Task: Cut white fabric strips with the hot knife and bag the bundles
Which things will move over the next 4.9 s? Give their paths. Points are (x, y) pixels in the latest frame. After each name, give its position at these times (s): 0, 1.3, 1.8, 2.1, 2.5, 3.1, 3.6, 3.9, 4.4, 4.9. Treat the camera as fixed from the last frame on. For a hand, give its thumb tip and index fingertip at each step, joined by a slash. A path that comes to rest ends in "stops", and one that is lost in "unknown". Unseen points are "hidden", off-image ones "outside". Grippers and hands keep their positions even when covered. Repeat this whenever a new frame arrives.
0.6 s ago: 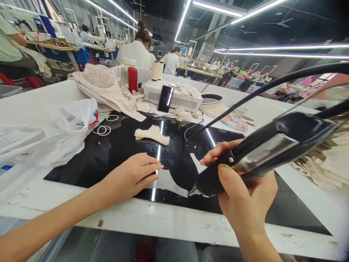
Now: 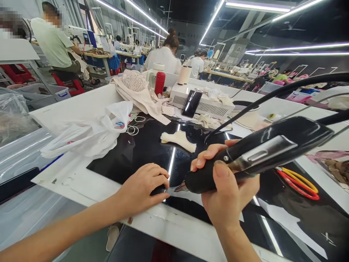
black corded hot knife: (257, 154) (244, 154) (238, 152) (237, 152) (242, 158) (275, 157) (281, 157) (272, 150) (261, 149) (262, 155)
sheer white shaped fabric piece: (192, 196) (184, 196) (181, 195) (181, 195) (180, 195) (185, 192) (188, 192) stops
left hand: (167, 194)/(168, 190) (159, 197)/(167, 195) (157, 199)/(165, 197) (158, 198)/(165, 197) (156, 193)/(162, 192) (163, 192)/(169, 192) (175, 200)/(188, 186) (178, 202)/(192, 183) (177, 206)/(191, 181) (177, 209)/(192, 182)
right hand: (213, 158)/(229, 144) (201, 160)/(216, 146) (196, 157)/(212, 144) (195, 158)/(210, 146) (199, 162)/(214, 149) (227, 157)/(243, 146) (234, 156)/(251, 146) (230, 150)/(247, 141) (224, 150)/(240, 141) (226, 156)/(240, 145)

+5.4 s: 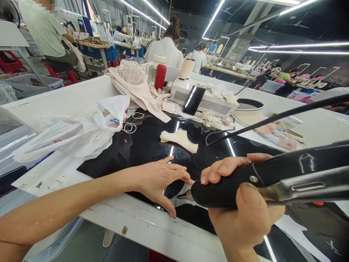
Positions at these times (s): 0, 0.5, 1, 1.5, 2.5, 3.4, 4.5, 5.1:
black corded hot knife: (289, 179) (307, 177) (319, 169) (307, 166) (307, 200) (348, 191) (318, 178) (320, 192)
sheer white shaped fabric piece: (185, 196) (189, 191) (179, 184) (181, 188) (181, 189) (190, 185) (190, 188) (192, 189)
left hand: (176, 216)/(194, 185) (175, 210)/(185, 194) (166, 163)/(175, 168) (179, 216)/(192, 188) (179, 219)/(193, 187) (181, 189)/(184, 192) (181, 200)/(187, 200) (177, 218)/(191, 203)
right hand: (238, 176)/(253, 158) (252, 172)/(270, 157) (256, 165)/(278, 154) (243, 163)/(265, 154) (258, 195)/(271, 173) (276, 177)/(304, 168) (253, 172)/(277, 160) (254, 184)/(275, 169)

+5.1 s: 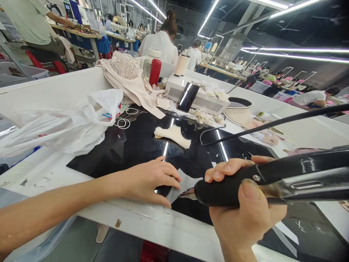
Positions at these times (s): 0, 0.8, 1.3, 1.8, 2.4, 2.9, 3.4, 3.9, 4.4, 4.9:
black corded hot knife: (292, 178) (287, 185) (319, 179) (329, 180) (328, 178) (324, 152) (320, 158) stops
sheer white shaped fabric piece: (184, 182) (182, 185) (184, 189) (184, 190) (184, 190) (180, 186) (172, 183) (176, 142) (173, 133) (173, 131)
left hand: (170, 210)/(183, 195) (170, 207)/(180, 198) (176, 208)/(189, 193) (175, 207)/(189, 195) (175, 207)/(189, 195) (173, 183)/(177, 174) (173, 175)/(173, 175) (172, 141)/(171, 134) (172, 129)/(169, 127) (171, 130)/(168, 131)
right hand: (239, 174)/(257, 161) (239, 182)/(255, 165) (261, 170)/(284, 160) (263, 171)/(287, 162) (268, 166)/(294, 160) (314, 176)/outside (185, 173)/(181, 167) (186, 146)/(181, 150) (179, 132)/(179, 133) (167, 184)/(165, 181)

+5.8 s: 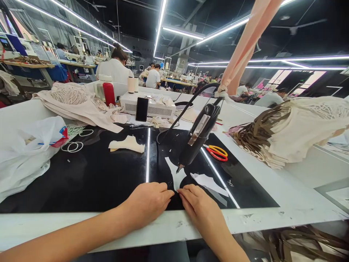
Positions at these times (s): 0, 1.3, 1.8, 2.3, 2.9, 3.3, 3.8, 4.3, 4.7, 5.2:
sheer white shaped fabric piece: (177, 175) (176, 178) (178, 179) (178, 181) (176, 182) (183, 173) (190, 173) (203, 173) (97, 195) (125, 185)
thin white mesh fabric piece: hidden hidden hidden hidden hidden hidden hidden hidden (194, 187) (199, 181)
left hand: (168, 199)/(172, 197) (166, 197)/(169, 200) (166, 198)/(168, 203) (167, 198)/(170, 202) (167, 198)/(173, 200) (167, 200)/(173, 201) (175, 203)/(179, 198) (185, 241)/(195, 238) outside (144, 208)/(149, 196)
right hand: (183, 193)/(177, 192) (182, 195)/(176, 197) (183, 197)/(179, 200) (182, 196)/(179, 203) (187, 184)/(186, 189) (187, 147)/(188, 151) (196, 123)/(195, 126) (228, 155)/(222, 161) (120, 188)/(112, 182) (207, 182)/(203, 180)

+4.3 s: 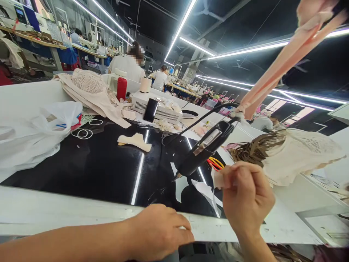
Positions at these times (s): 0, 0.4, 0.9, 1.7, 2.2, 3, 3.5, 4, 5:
sheer white shaped fabric piece: (218, 179) (121, 182) (137, 180) (138, 178) (141, 179) stops
thin white mesh fabric piece: hidden (202, 191) (201, 187) (219, 186) (207, 202) (151, 201) (150, 200) (152, 207) (144, 191)
left hand: (182, 241)/(192, 240) outside (147, 204)/(151, 194) (147, 202)/(153, 195) (153, 213)/(161, 204) (150, 191)/(139, 199) (142, 183)/(130, 194) (139, 189)/(130, 196) (147, 190)/(142, 191)
right hand: (239, 167)/(232, 171) (129, 181)/(121, 174) (207, 190)/(203, 187) (225, 182)/(220, 183) (211, 205)/(206, 201) (164, 208)/(159, 214) (166, 207)/(170, 225) unknown

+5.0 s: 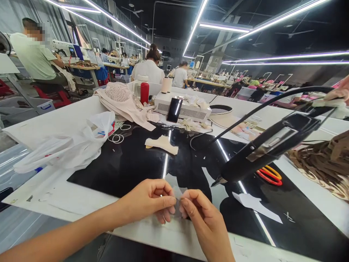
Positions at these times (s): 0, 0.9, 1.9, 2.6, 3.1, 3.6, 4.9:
black corded hot knife: (267, 147) (267, 147) (267, 147) (267, 147) (267, 147) (267, 147) (228, 144)
sheer white shaped fabric piece: (172, 185) (172, 185) (172, 185) (172, 185) (172, 185) (179, 193) (181, 194)
thin white mesh fabric piece: (178, 201) (171, 186) (171, 187) (174, 185) (174, 184) (180, 195) (182, 197)
left hand: (180, 198)/(174, 198) (167, 182)/(162, 184) (165, 184)/(161, 186) (173, 188)/(173, 189) (176, 194)/(176, 189) (177, 201)/(175, 198) (178, 203)/(177, 199)
right hand: (183, 197)/(182, 203) (177, 195)/(175, 192) (180, 193)/(176, 193) stops

